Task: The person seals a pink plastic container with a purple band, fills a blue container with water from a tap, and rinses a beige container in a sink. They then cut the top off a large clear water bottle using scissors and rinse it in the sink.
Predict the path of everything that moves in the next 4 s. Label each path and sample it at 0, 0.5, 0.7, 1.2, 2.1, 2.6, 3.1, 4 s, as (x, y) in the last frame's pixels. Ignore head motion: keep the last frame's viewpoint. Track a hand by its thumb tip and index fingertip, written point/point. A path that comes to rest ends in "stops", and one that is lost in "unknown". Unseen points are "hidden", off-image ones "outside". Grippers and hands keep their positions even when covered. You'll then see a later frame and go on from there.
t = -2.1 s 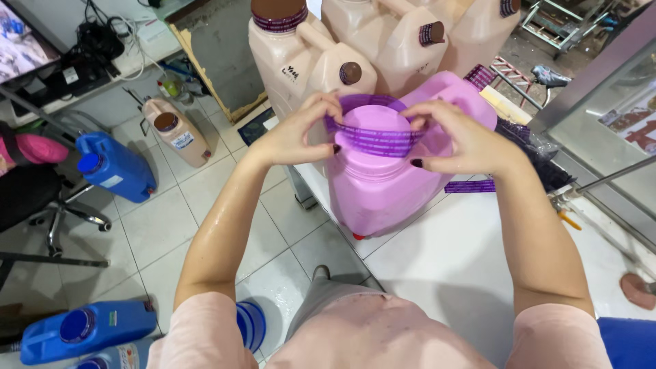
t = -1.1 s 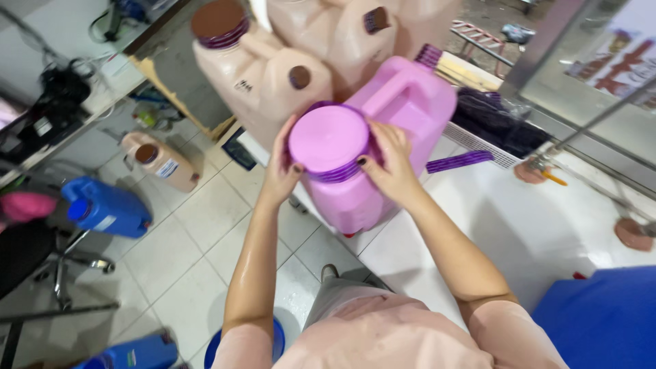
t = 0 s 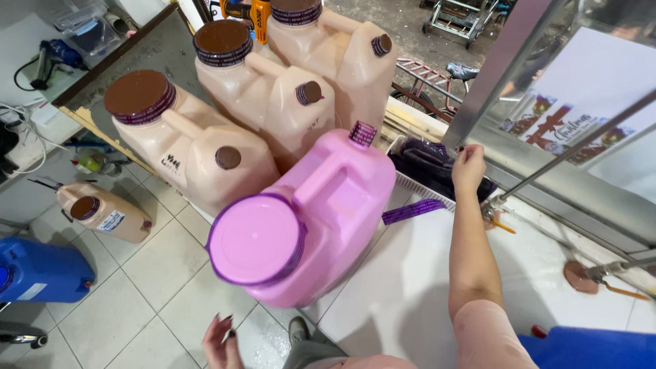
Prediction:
small purple seal sleeve: hidden (433, 147) (433, 139) (396, 270) (295, 294) (315, 295) (281, 299) (299, 287)
blue plastic water container: (592, 351) (592, 351) (592, 351) (592, 351) (592, 351) outside outside outside
left hand: (232, 330)/(215, 314) (223, 349)/(207, 336) (228, 349)/(215, 337) (351, 335)/(360, 318) (293, 283)/(288, 281) (294, 285)/(280, 280) (277, 294)/(272, 293) (299, 286)/(291, 278)
right hand: (464, 144)/(466, 144) (433, 154)/(433, 141) (439, 146)/(439, 131) (429, 309)/(419, 286) outside outside outside outside

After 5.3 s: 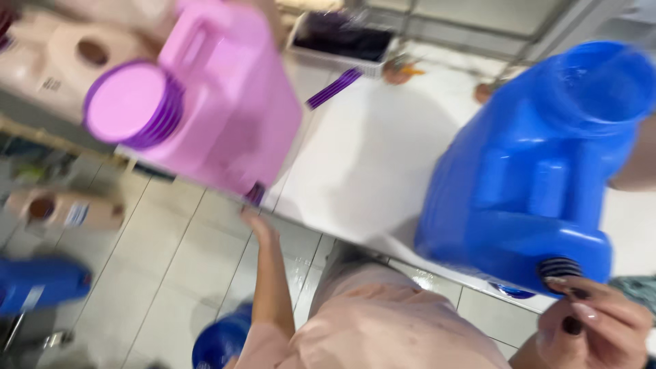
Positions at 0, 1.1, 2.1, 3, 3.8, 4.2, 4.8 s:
blue plastic water container: (533, 179) (508, 238) (530, 197) (529, 204) (529, 198) (528, 197) (513, 229)
orange tap valve lever: hidden hidden (540, 101) (519, 103) (518, 107) (507, 115) (508, 99)
left hand: (241, 203)/(244, 196) (531, 102)/(542, 75) (539, 105)/(540, 109) (499, 125)/(524, 97) (493, 128)/(521, 102) (500, 120)/(525, 112) (515, 125)/(524, 137)
right hand: (575, 323)/(585, 306) (534, 358)/(554, 353) (516, 325)/(545, 341) (519, 324)/(544, 338) (520, 312)/(548, 327) (507, 323)/(538, 337) (613, 321)/(619, 305)

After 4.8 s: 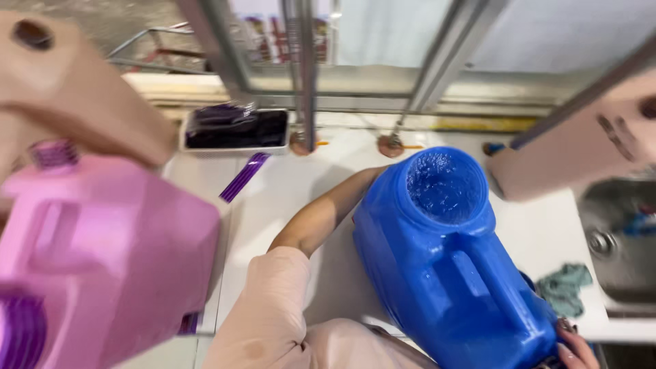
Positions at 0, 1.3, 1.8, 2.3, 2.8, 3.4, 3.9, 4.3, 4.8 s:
blue plastic water container: (451, 266) (188, 288) (199, 276) (214, 261) stops
blue screw cap with purple rim: hidden hidden (473, 291) (459, 291) (395, 270) (147, 359) (166, 353) (158, 355) (145, 359)
left hand: (422, 174)/(432, 180) (211, 348)/(201, 336) (191, 329)/(178, 321) outside (393, 287)/(362, 228) (211, 337)/(132, 286) (149, 345)/(123, 319) outside/(128, 341) (221, 347)/(167, 325)
right hand: (553, 332)/(551, 314) (192, 163)/(165, 146) (311, 187)/(313, 154) (420, 291)/(424, 265) (405, 241)/(407, 204) (238, 264)/(204, 251) (96, 340)/(36, 323) (85, 345)/(4, 341) (280, 180)/(276, 171)

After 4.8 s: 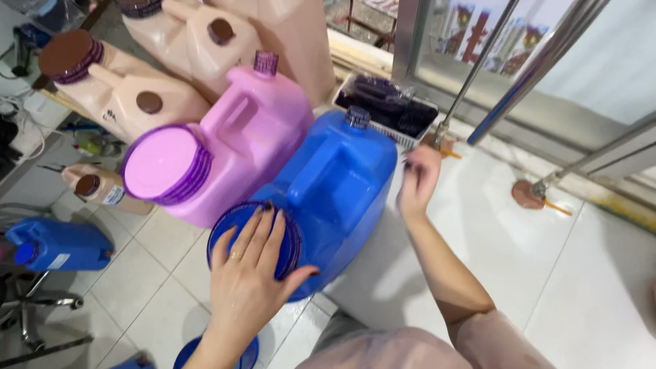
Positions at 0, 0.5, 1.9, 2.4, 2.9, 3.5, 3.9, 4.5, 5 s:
blue screw cap with purple rim: (254, 242) (246, 264) (226, 203) (223, 200) (257, 207) (253, 229) (253, 229) hidden hidden
dark blue cap with pale liner: outside outside outside outside outside (251, 212) (238, 203) hidden hidden
left hand: (301, 272)/(277, 229) (220, 267)/(219, 244) unknown
right hand: (409, 169)/(411, 159) (360, 148)/(364, 134) (546, 356)/(601, 360) outside outside (286, 286)/(259, 271) (511, 344)/(546, 332) outside outside

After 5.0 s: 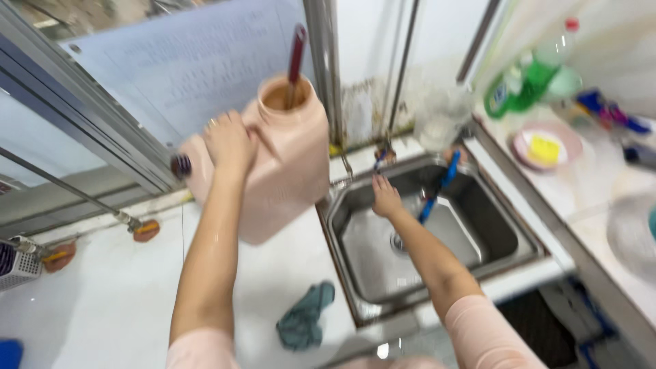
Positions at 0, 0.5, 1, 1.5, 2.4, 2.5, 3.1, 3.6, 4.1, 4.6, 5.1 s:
beige plastic water container: (264, 164) (282, 209) (309, 202) (315, 196) (321, 216) (320, 215) (297, 218) (278, 217) (251, 250) (250, 236) (245, 258)
long metal brush with maroon handle: (295, 70) (371, 179) (403, 161) (414, 137) (425, 184) (426, 185) (398, 183) (381, 194) (390, 181) (350, 187) (348, 219)
left hand: (255, 127)/(237, 119) (315, 199)/(304, 202) (383, 198)/(376, 179) (399, 174)/(390, 174) (387, 228)/(380, 210) (389, 232)/(382, 213) (359, 219)/(356, 207) (339, 218)/(325, 209) (321, 241)/(307, 249) (324, 238)/(317, 243) (307, 275)/(293, 282)
right hand: (373, 200)/(369, 168) (376, 180)/(367, 170) (391, 146)/(382, 149) (375, 157)/(372, 161) (376, 177)/(372, 167) (375, 176)/(372, 165) (430, 158)/(398, 157) (404, 197)/(401, 205) (453, 156)/(449, 171) (385, 183)/(377, 188) (342, 223)/(339, 229)

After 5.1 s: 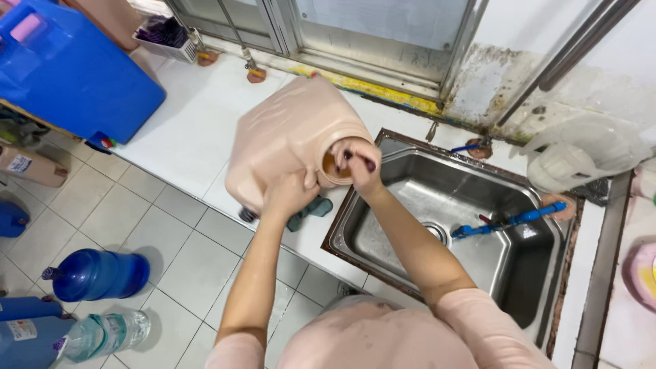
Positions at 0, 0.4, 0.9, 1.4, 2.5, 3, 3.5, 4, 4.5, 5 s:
beige plastic water container: (295, 144) (290, 145) (292, 153) (300, 162) (294, 156) (296, 158) (305, 158) (305, 158) (312, 158) (314, 159)
long metal brush with maroon handle: (354, 159) (377, 179) (417, 179) (506, 224) outside outside stops
clear plastic pitcher: (574, 156) (574, 156) (574, 156) (574, 156) (574, 156) (574, 156) (540, 164) (402, 223) (405, 221) (419, 227)
left hand: (315, 186)/(304, 183) (323, 176)/(313, 187) (334, 194)/(320, 191) (372, 206)/(364, 212) (375, 210)/(371, 211) (377, 208)/(373, 207) (383, 204)/(378, 204) (379, 212)/(372, 215) (381, 222)/(375, 219) (382, 218)/(372, 212)
right hand: (354, 161)/(348, 165) (403, 207)/(404, 219) (447, 185)/(437, 184) (631, 264)/(602, 289) outside (635, 249)/(616, 243) (551, 175)/(545, 177) (416, 223)/(421, 222) (415, 230)/(424, 223) (431, 233)/(438, 226)

